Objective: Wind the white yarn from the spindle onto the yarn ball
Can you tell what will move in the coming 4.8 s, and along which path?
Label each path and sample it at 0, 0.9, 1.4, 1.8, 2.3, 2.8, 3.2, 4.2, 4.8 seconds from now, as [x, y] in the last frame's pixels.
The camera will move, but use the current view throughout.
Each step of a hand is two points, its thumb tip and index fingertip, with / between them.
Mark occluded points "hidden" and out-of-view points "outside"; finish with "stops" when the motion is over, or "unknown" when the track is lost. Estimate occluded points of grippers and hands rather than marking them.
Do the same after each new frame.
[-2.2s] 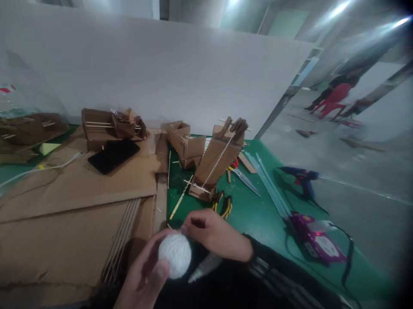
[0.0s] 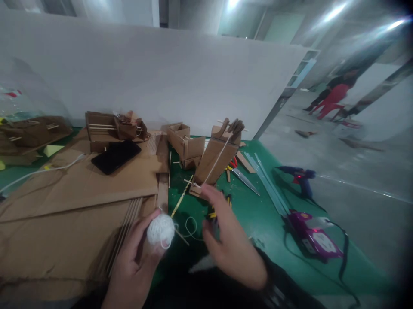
white yarn ball: [161, 232] [158, 227] [185, 267] [192, 272] [173, 234] [186, 257] [175, 235] [172, 234] [184, 253]
wooden spindle with white yarn: [204, 264] [204, 264] [210, 261] [214, 261] [230, 250] [212, 261] hidden hidden hidden
left hand: [163, 232]/[158, 214] [158, 231]/[156, 210] [178, 271]/[186, 240] [191, 283]/[190, 253] [168, 237]/[168, 219] [184, 259]/[181, 239] [172, 236]/[170, 222] [164, 234]/[165, 218] [183, 252]/[181, 234]
right hand: [204, 222]/[201, 189] [198, 263]/[221, 300] [179, 225]/[190, 244] [178, 223]/[196, 238] [176, 265]/[184, 287] [184, 222]/[194, 237] [180, 274]/[190, 291] [175, 261]/[182, 278] [184, 223]/[190, 234]

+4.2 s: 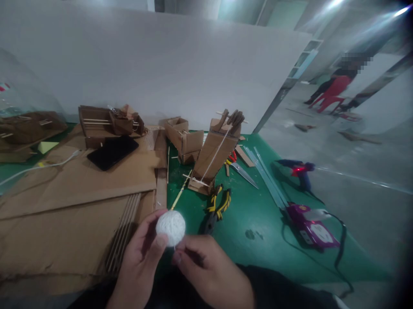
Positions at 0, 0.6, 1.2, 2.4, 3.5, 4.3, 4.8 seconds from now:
white yarn ball: [170, 228] [183, 247] [170, 225] [170, 224] [170, 226] [181, 248] [180, 241]
left hand: [162, 229]/[164, 213] [181, 246]/[180, 229] [165, 227]/[164, 211] [162, 225]/[164, 206] [167, 229]/[168, 212] [176, 248]/[179, 228] [180, 246]/[177, 221]
right hand: [174, 255]/[181, 271] [182, 218]/[189, 228] [176, 244]/[183, 260] [170, 247]/[176, 264] [176, 243]/[185, 257] [180, 230]/[190, 234] [182, 223]/[193, 232]

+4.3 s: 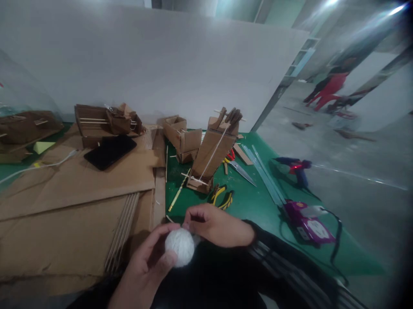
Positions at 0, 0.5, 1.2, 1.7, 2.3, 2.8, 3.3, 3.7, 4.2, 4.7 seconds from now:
white yarn ball: [179, 247] [178, 240] [172, 218] [178, 244] [182, 243] [177, 225] [180, 239] [184, 256] [185, 277] [181, 231]
wooden spindle with white yarn: hidden hidden [169, 263] hidden hidden [181, 260] [187, 253] [192, 247] [198, 240] [222, 269]
left hand: [175, 247]/[178, 227] [179, 245]/[176, 220] [167, 222]/[164, 206] [171, 248]/[177, 221] [183, 256]/[183, 228] [178, 233]/[177, 207] [182, 253]/[176, 218] [186, 271]/[187, 235] [184, 295]/[186, 252] [182, 244]/[179, 212]
right hand: [178, 229]/[188, 233] [180, 222]/[192, 231] [176, 240]/[179, 255] [174, 233]/[184, 239] [188, 219]/[193, 230] [192, 242]/[196, 262] [175, 249]/[180, 263] [182, 226]/[192, 237] [196, 225]/[212, 236] [189, 266]/[193, 291]

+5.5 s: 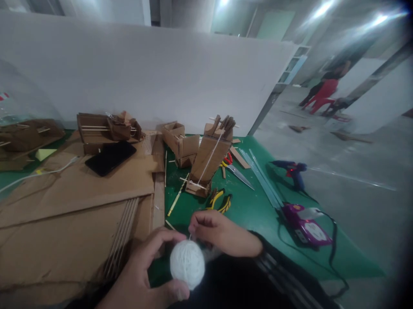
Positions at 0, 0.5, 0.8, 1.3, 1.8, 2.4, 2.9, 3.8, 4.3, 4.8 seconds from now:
white yarn ball: [187, 264] [178, 235] [173, 234] [183, 262] [179, 241] [186, 265] [179, 238] [182, 254] [176, 235] [179, 256]
wooden spindle with white yarn: [212, 254] [210, 254] [208, 254] [207, 255] [212, 265] [211, 267] [211, 268] [203, 247] stops
left hand: [190, 284]/[184, 239] [178, 239]/[174, 227] [172, 236]/[170, 224] [182, 279]/[181, 243] [179, 249]/[177, 228] [182, 278]/[183, 243] [177, 242]/[178, 218] [182, 263]/[180, 239] [172, 235]/[170, 229] [174, 256]/[179, 234]
right hand: [184, 228]/[196, 239] [182, 269]/[184, 285] [178, 262]/[185, 281] [181, 235]/[191, 244] [186, 258]/[187, 272] [180, 235]/[191, 243] [184, 257]/[183, 271] [181, 225]/[191, 232] [179, 264]/[174, 278] [183, 230]/[192, 235]

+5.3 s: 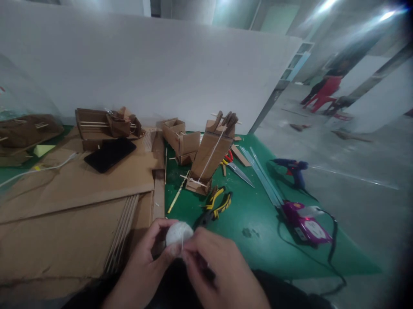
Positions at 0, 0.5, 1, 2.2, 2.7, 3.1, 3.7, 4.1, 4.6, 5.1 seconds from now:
white yarn ball: [179, 239] [176, 241] [182, 258] [175, 236] [184, 281] [180, 258] [175, 235] [181, 260] [174, 233] [176, 250]
left hand: [180, 238]/[179, 228] [162, 235]/[170, 221] [179, 254]/[182, 239] [168, 243]/[174, 216] [175, 287]/[183, 252] [176, 264]/[174, 240] [172, 235]/[169, 225] [177, 265]/[177, 240] [172, 234]/[168, 223] [175, 250]/[172, 234]
right hand: [188, 251]/[186, 264] [178, 255]/[177, 267] [187, 220]/[196, 227] [169, 262]/[171, 274] [184, 232]/[190, 239] [192, 238]/[196, 254] [173, 271]/[191, 298] [183, 238]/[190, 247] [177, 263]/[181, 289] [182, 226]/[187, 236]

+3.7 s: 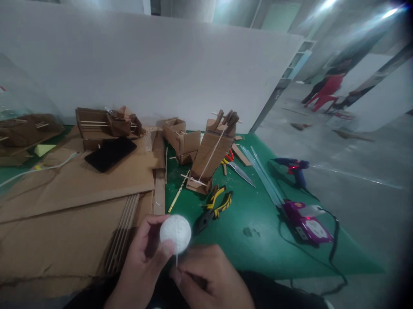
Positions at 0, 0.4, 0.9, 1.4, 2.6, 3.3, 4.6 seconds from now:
white yarn ball: [176, 234] [181, 259] [174, 232] [177, 249] [179, 243] [177, 245] [176, 246]
wooden spindle with white yarn: [209, 247] [211, 250] [207, 247] [202, 244] [202, 251] [199, 244] hidden
left hand: [172, 234]/[169, 224] [178, 264]/[178, 239] [172, 233]/[168, 222] [175, 249]/[173, 233] [177, 243]/[173, 231] [176, 247]/[172, 233] [174, 244]/[171, 229]
right hand: [174, 270]/[192, 297] [184, 237]/[190, 246] [178, 262]/[181, 288] [182, 225]/[188, 235] [190, 224]/[192, 238] [183, 221]/[187, 233] [182, 225]/[185, 236]

